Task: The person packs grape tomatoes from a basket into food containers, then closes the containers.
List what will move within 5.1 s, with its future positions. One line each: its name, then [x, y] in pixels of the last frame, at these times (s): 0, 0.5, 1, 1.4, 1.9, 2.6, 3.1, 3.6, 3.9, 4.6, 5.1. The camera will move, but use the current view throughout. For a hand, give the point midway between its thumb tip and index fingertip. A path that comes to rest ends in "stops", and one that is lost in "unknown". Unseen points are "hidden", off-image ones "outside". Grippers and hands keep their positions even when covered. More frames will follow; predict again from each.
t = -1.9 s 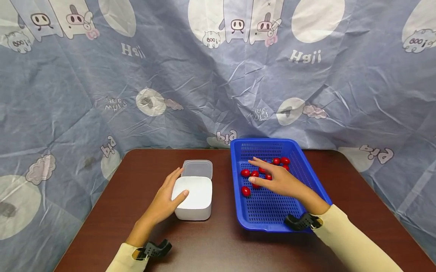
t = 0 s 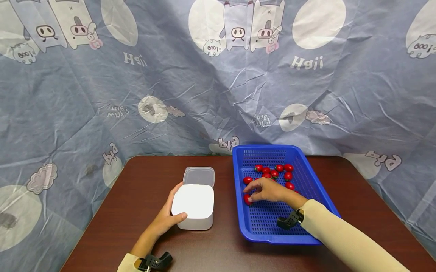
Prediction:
red grape tomato: [248, 199] [248, 199] [248, 199] [248, 198] [248, 197] [248, 191] [248, 183] [246, 172] [242, 169] [226, 168] [211, 174]
right hand: [252, 197] [252, 198] [253, 199] [252, 199] [253, 197] [252, 192] [252, 184] [250, 173] [246, 168] [229, 168] [215, 175]

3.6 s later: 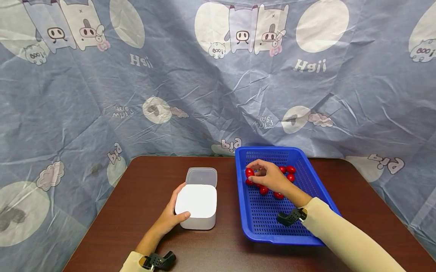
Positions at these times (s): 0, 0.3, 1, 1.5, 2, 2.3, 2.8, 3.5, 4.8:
red grape tomato: [249, 173] [245, 169] [229, 168] [215, 174] [212, 181] [212, 184] [211, 188] [211, 190] hidden
right hand: [253, 173] [249, 169] [232, 169] [219, 175] [216, 182] [215, 185] [215, 189] [214, 191] [215, 186]

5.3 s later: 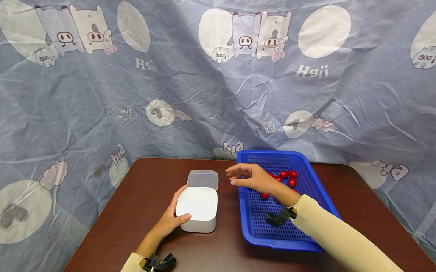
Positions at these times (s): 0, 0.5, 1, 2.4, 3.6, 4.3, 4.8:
right hand: [234, 178] [250, 173] [254, 175] [255, 186] [255, 187] [255, 185] [256, 181]

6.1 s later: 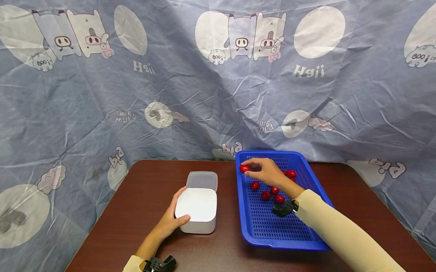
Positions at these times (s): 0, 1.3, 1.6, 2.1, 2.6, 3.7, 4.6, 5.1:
red grape tomato: [245, 168] [222, 181] [218, 186] [214, 194] [212, 197] [210, 201] [204, 215] [204, 215]
right hand: [249, 169] [225, 182] [221, 187] [217, 195] [216, 199] [214, 203] stops

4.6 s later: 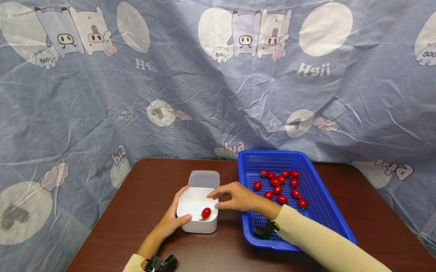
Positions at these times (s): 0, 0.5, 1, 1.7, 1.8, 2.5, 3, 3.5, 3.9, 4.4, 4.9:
right hand: [217, 203] [217, 204] [217, 199] [229, 186] [230, 186] [246, 176] [256, 172] [259, 175] [260, 180] [260, 183] [260, 185]

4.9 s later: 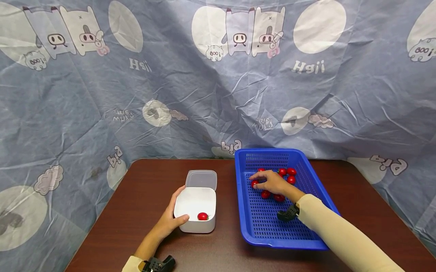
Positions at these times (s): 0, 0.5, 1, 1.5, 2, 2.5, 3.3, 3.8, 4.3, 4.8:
red grape tomato: [255, 184] [258, 185] [258, 186] [258, 185] [257, 183] [257, 179] [252, 169] [245, 169] [233, 172] [222, 179]
right hand: [257, 184] [259, 186] [260, 187] [260, 187] [259, 185] [259, 180] [253, 170] [246, 169] [234, 173] [224, 181]

